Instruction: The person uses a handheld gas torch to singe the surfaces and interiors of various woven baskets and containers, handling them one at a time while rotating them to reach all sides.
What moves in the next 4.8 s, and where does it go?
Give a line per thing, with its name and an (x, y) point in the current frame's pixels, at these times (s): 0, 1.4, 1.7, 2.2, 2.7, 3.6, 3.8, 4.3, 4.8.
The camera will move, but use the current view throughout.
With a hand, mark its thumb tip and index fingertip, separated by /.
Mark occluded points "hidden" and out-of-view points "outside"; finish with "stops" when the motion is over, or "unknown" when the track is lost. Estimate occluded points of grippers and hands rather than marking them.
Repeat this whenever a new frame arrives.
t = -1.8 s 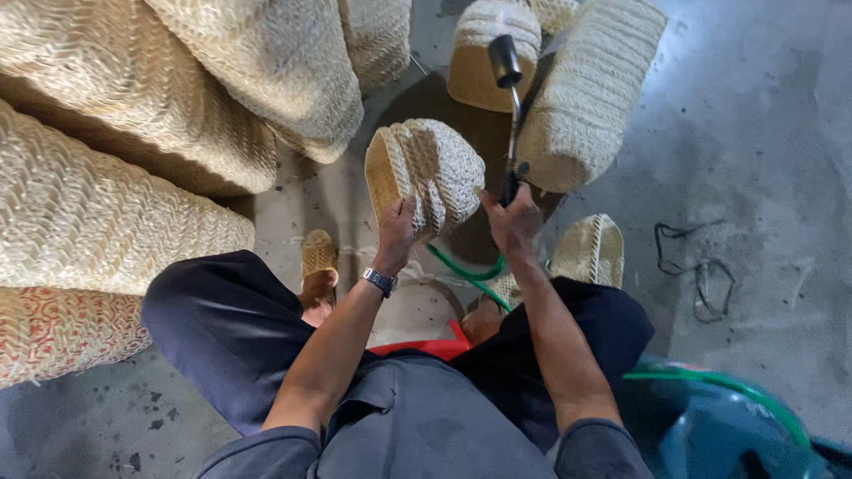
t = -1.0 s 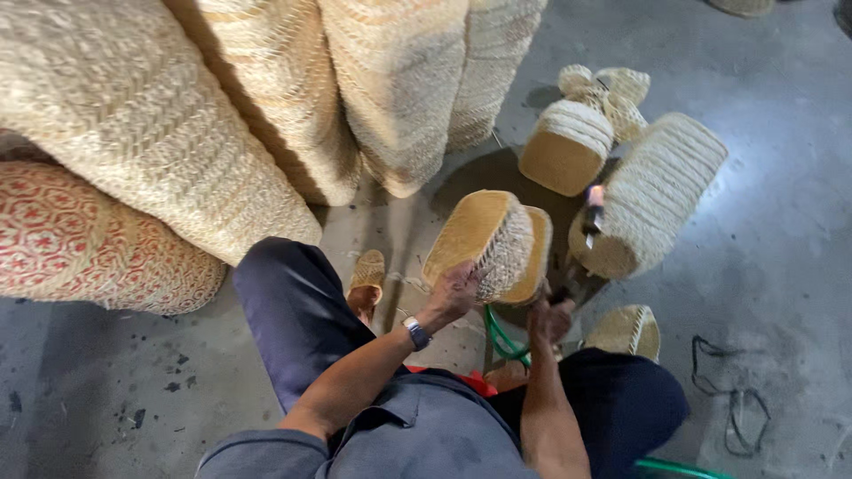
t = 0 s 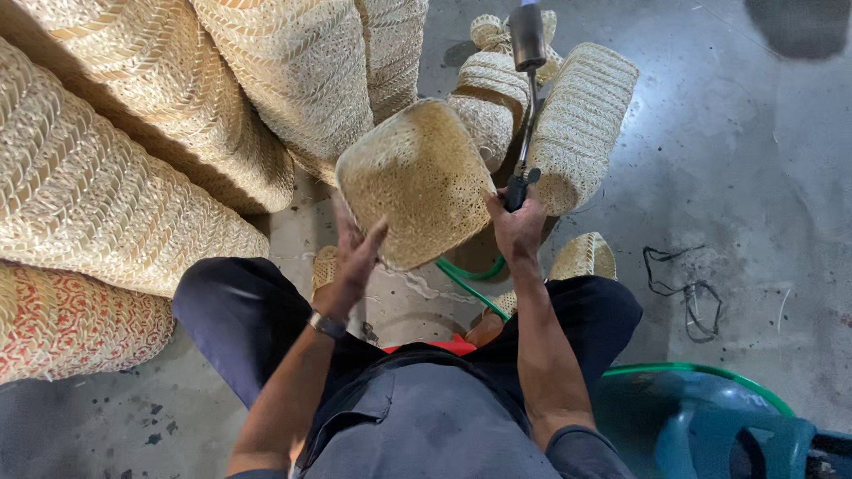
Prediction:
handheld gas torch: (528, 113) (385, 163) (411, 154) (428, 188) (399, 146) (491, 116) (457, 146) (389, 201) (383, 220)
square woven basket: (415, 182) (353, 167) (349, 163) (321, 150) (343, 166) (424, 238) (392, 199) (355, 164) (313, 151)
left hand: (390, 229)/(343, 198) (332, 224)/(304, 189) (329, 223)/(309, 188) (318, 214)/(283, 189) (338, 229)/(321, 205) (373, 250)/(377, 239) (354, 232)/(361, 229) (332, 219)/(323, 202) (308, 215)/(279, 199)
right hand: (487, 195)/(503, 196) (415, 226)/(424, 221) (433, 216)/(447, 220) (456, 247)/(465, 253) (422, 218)/(433, 215) (485, 203)/(500, 201) (479, 220)/(477, 227) (422, 247)/(433, 246) (432, 257)/(443, 254)

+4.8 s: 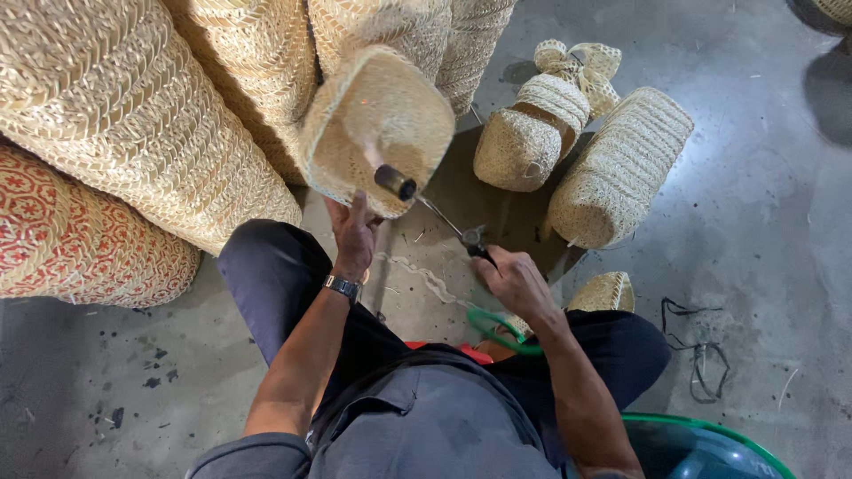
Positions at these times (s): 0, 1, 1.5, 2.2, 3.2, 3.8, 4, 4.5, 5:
handheld gas torch: (434, 213) (449, 229) (482, 201) (507, 185) (505, 155) (480, 207) (482, 177) (439, 210) (547, 152)
square woven basket: (377, 132) (339, 135) (347, 134) (374, 119) (411, 155) (415, 137) (421, 141) (421, 152) (451, 206)
left hand: (360, 193)/(332, 172) (335, 190)/(323, 186) (339, 188)/(320, 184) (336, 163)/(325, 149) (360, 157)/(362, 150) (366, 154)/(364, 138) (372, 160)/(363, 139) (370, 170)/(370, 159) (389, 201)/(398, 211)
right hand: (477, 257)/(486, 257) (489, 276)/(501, 278) (506, 257)/(509, 261) (538, 235)/(543, 238) (535, 213)/(533, 213) (501, 241)/(517, 249) (503, 225)/(515, 234) (478, 249)/(486, 253) (523, 227)/(550, 243)

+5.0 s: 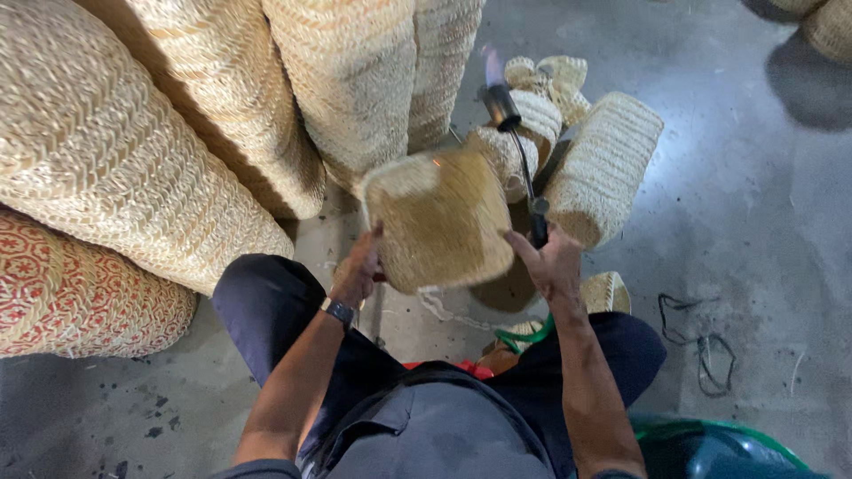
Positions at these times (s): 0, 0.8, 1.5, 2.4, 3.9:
handheld gas torch: (522, 162) (541, 163) (517, 183) (528, 189) (515, 182)
square woven basket: (437, 221) (437, 193) (368, 162) (345, 118) (401, 164)
left hand: (377, 221)/(387, 230) (425, 255)/(413, 246) (299, 147)/(297, 165) (272, 150)/(298, 129) (349, 176)/(357, 193)
right hand: (506, 235)/(535, 248) (553, 231)/(550, 253) (576, 230)/(578, 257) (578, 237)/(584, 265) (558, 220)/(569, 253)

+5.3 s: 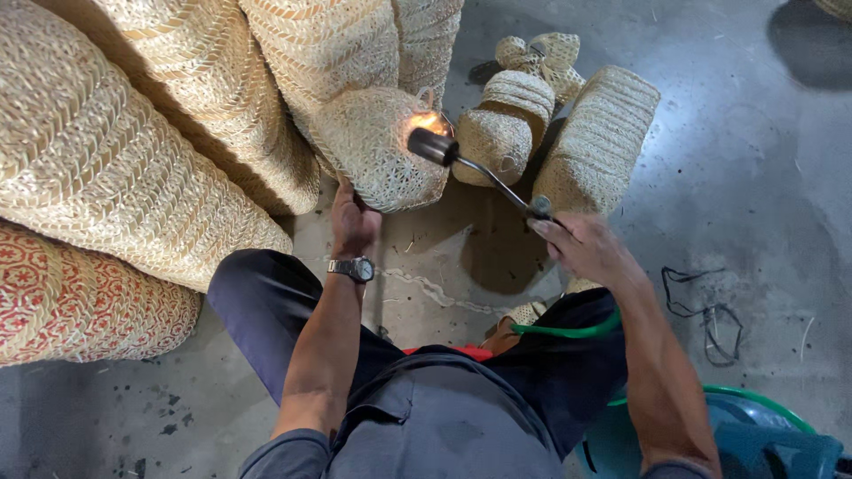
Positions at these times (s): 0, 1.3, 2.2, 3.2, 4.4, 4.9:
handheld gas torch: (490, 178) (545, 147) (505, 192) (545, 210) (604, 152) (623, 137)
square woven basket: (383, 148) (344, 132) (359, 103) (391, 132) (342, 208) (346, 230)
left hand: (341, 176)/(358, 159) (269, 155)/(280, 141) (318, 148)/(327, 134) (333, 158)/(345, 152) (342, 232)/(323, 234) (381, 265)/(369, 256)
right hand: (539, 226)/(555, 250) (593, 191)/(600, 226) (550, 244)/(562, 272) (591, 252)/(602, 281) (612, 194)/(604, 213) (618, 181)/(600, 199)

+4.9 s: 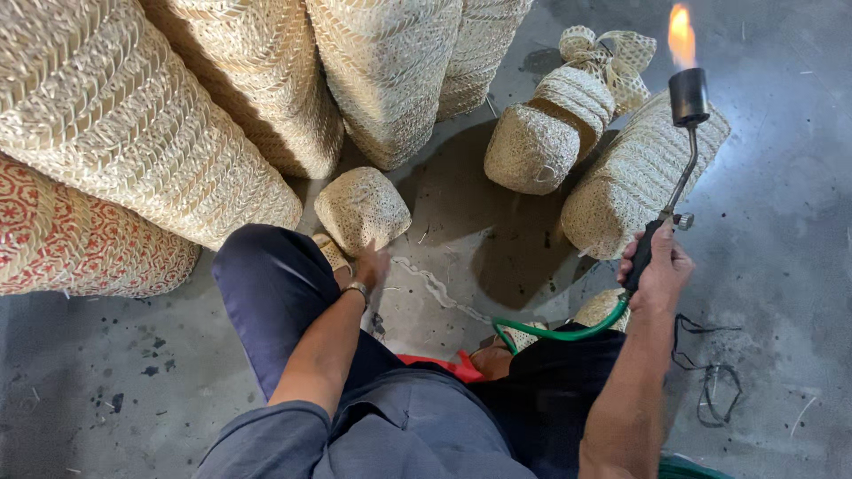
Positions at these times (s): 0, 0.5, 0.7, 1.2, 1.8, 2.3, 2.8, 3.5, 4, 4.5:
handheld gas torch: (684, 180) (686, 164) (698, 171) (711, 160) (700, 145) (704, 149) (699, 158) (614, 175) (579, 198) (625, 258)
square woven basket: (362, 209) (369, 213) (369, 213) (364, 204) (409, 202) (433, 171) stops
square woven basket: hidden hidden hidden hidden hidden hidden (538, 166) (524, 213) (495, 235) (494, 248)
square woven basket: (531, 149) (531, 149) (531, 149) (531, 149) (531, 149) (530, 120) (561, 162) (609, 175) (602, 192) (599, 318)
left hand: (390, 253)/(380, 240) (418, 309)/(418, 288) (416, 269)/(406, 244) (365, 217)/(344, 184) (411, 183)/(404, 185) (527, 147)/(516, 110) (534, 181)/(539, 148) (534, 225)/(540, 230) (520, 239)/(527, 251) (494, 260)/(490, 268)
right hand: (666, 227)/(640, 241) (645, 209)/(633, 223) (654, 211)/(642, 225) (664, 203)/(653, 217) (658, 194)/(647, 209) (663, 195)/(651, 209) (660, 204)/(648, 219) (572, 222)/(597, 232) (534, 241)/(566, 259) (575, 270)/(579, 299)

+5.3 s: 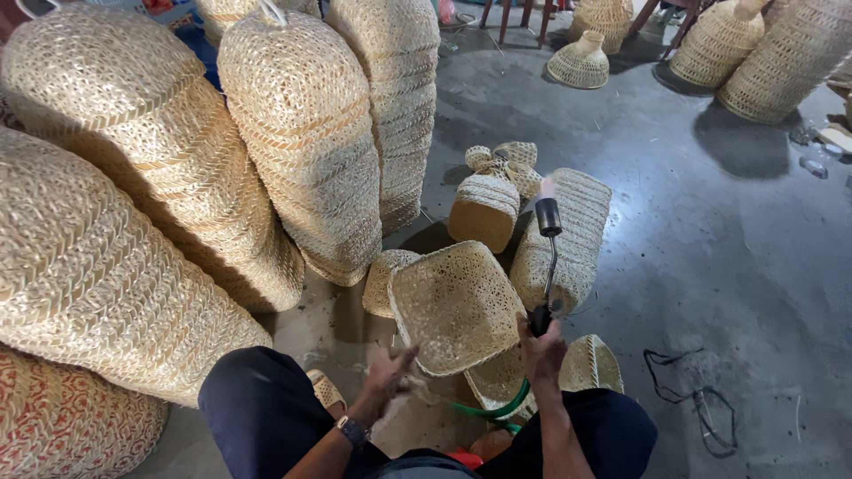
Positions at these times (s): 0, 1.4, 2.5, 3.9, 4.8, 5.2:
handheld gas torch: (551, 266) (474, 270) (489, 235) (492, 230) (503, 251) (524, 240)
square woven basket: (457, 307) (358, 174) (364, 180) (406, 204) (393, 213) (412, 238)
left hand: (418, 347)/(387, 332) (371, 247)/(359, 235) (355, 251)/(342, 233) (383, 268)/(378, 250) (370, 278)/(364, 260) (386, 300)/(404, 295)
right hand: (519, 318)/(536, 328) (496, 335)/(504, 332) (513, 293)/(524, 290) (506, 286)/(522, 294) (517, 315)/(518, 310) (496, 300)/(505, 313)

